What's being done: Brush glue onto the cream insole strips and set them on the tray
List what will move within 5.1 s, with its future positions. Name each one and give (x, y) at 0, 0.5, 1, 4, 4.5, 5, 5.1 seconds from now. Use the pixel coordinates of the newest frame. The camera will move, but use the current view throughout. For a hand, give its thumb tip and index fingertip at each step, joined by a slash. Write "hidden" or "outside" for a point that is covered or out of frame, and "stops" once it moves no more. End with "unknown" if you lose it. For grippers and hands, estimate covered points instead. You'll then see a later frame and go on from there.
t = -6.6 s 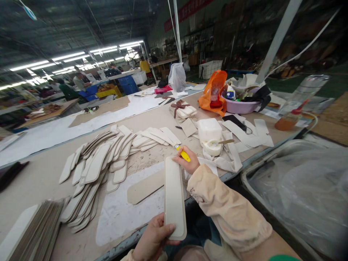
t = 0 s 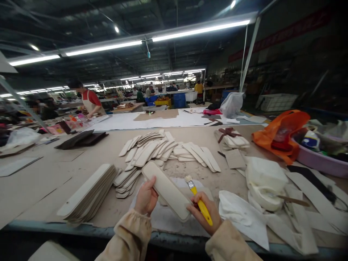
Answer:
yellow-handled glue brush: (200, 202) hidden hidden hidden (304, 200) (246, 185) (214, 183)
layered cream insole strip: (167, 191) (168, 196) (125, 227) hidden hidden hidden hidden
left hand: (155, 177)/(156, 174) (163, 189)/(162, 184) (124, 220)/(128, 210) unknown

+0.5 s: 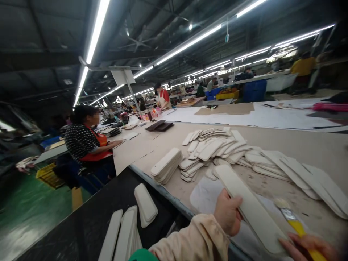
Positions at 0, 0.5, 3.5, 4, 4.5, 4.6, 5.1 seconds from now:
yellow-handled glue brush: hidden hidden hidden hidden outside outside (250, 196)
layered cream insole strip: (252, 207) (199, 207) hidden hidden hidden hidden hidden
left hand: (247, 196)/(240, 188) (200, 201)/(201, 194) unknown

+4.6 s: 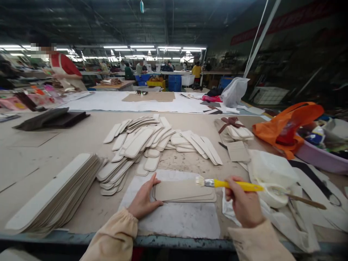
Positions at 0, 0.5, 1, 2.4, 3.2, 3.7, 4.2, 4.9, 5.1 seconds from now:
yellow-handled glue brush: (228, 185) (173, 184) (184, 183) (177, 189) (224, 187) (180, 183) (182, 189) (226, 187) (232, 183)
right hand: (229, 179)/(227, 181) (172, 179)/(172, 184) (187, 177)/(186, 182) (177, 183)/(176, 188) (223, 180)/(222, 186) (179, 178)/(180, 183) (182, 183)/(182, 189) (224, 180)/(222, 187) (230, 178)/(226, 184)

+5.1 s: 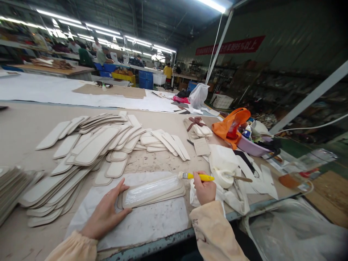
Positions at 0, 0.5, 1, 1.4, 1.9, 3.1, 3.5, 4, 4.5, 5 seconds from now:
yellow-handled glue brush: (197, 176) (189, 180) (227, 167) (229, 166) (231, 166) (181, 172) (180, 171) (173, 177) (168, 189) (184, 177)
cream insole strip: (182, 146) (182, 146) (182, 146) (182, 146) (184, 145) (150, 190) (150, 190) (149, 192) (148, 192) (152, 192)
left hand: (128, 205)/(124, 181) (126, 206)/(124, 181) (128, 189)/(128, 178) (190, 161)/(187, 155) (194, 152)/(190, 151) (126, 194)/(120, 202) (126, 195)/(122, 202) (128, 194)/(122, 201) (130, 193)/(124, 192) (129, 193)/(123, 191)
right hand: (195, 172)/(193, 177) (188, 174)/(186, 178) (226, 160)/(218, 161) (228, 163)/(220, 164) (228, 163)/(222, 163) (173, 175)/(176, 170) (172, 175)/(174, 171) (168, 182)/(166, 180) (161, 200)/(163, 192) (178, 184)/(180, 177)

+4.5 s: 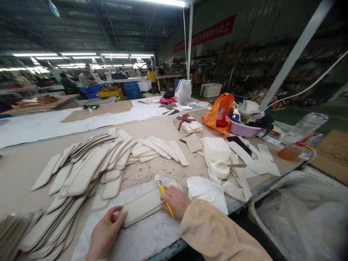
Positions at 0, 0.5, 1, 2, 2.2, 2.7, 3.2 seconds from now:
yellow-handled glue brush: (165, 196) (179, 179) (178, 178) (179, 175) (177, 173) (188, 170) (195, 164)
cream insole strip: (148, 203) (152, 202) (152, 202) (155, 197) (152, 203) (165, 204) (181, 216)
beige insole backing strip: (148, 206) (148, 206) (148, 206) (155, 200) (152, 205) (167, 206) (183, 218)
left hand: (127, 210)/(123, 210) (127, 210)/(122, 209) (126, 211)/(123, 209) (146, 200)/(144, 187) (158, 194)/(156, 195) (167, 191)/(164, 194) (169, 221)/(186, 229)
right hand: (161, 209)/(161, 200) (174, 188)/(174, 180) (175, 192)/(174, 183) (171, 186)/(174, 177) (168, 185)/(173, 176) (176, 175)/(184, 171) (185, 169)/(192, 165)

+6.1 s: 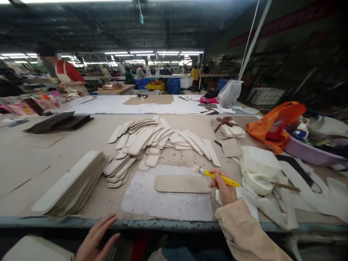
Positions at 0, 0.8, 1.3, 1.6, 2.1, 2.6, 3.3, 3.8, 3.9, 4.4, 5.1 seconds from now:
yellow-handled glue brush: (216, 176) (174, 179) (179, 179) (197, 178) (215, 178) (177, 182) (200, 182) (218, 180) (214, 182) (178, 182) (249, 164)
right hand: (216, 173)/(210, 173) (172, 174)/(172, 179) (177, 173)/(177, 179) (196, 174)/(195, 179) (214, 174)/(213, 179) (178, 177)/(177, 182) (199, 177)/(199, 183) (214, 176)/(213, 180) (208, 178)/(208, 181) (175, 178)/(175, 184) (244, 159)/(239, 159)

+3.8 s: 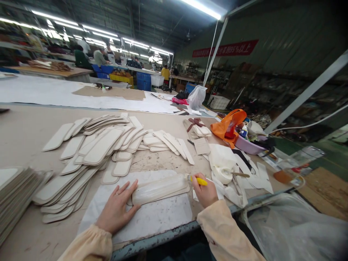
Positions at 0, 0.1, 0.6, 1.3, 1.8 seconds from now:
yellow-handled glue brush: (197, 180) (194, 183) (158, 191) (222, 162) (227, 165)
left hand: (137, 203)/(137, 181) (137, 203)/(137, 181) (137, 206)/(135, 179) (131, 198)/(135, 182) (190, 164)/(192, 157)
right hand: (193, 177)/(192, 180) (188, 180)/(188, 182) (155, 187)/(155, 194) (218, 158)/(213, 158) (225, 164)/(220, 160)

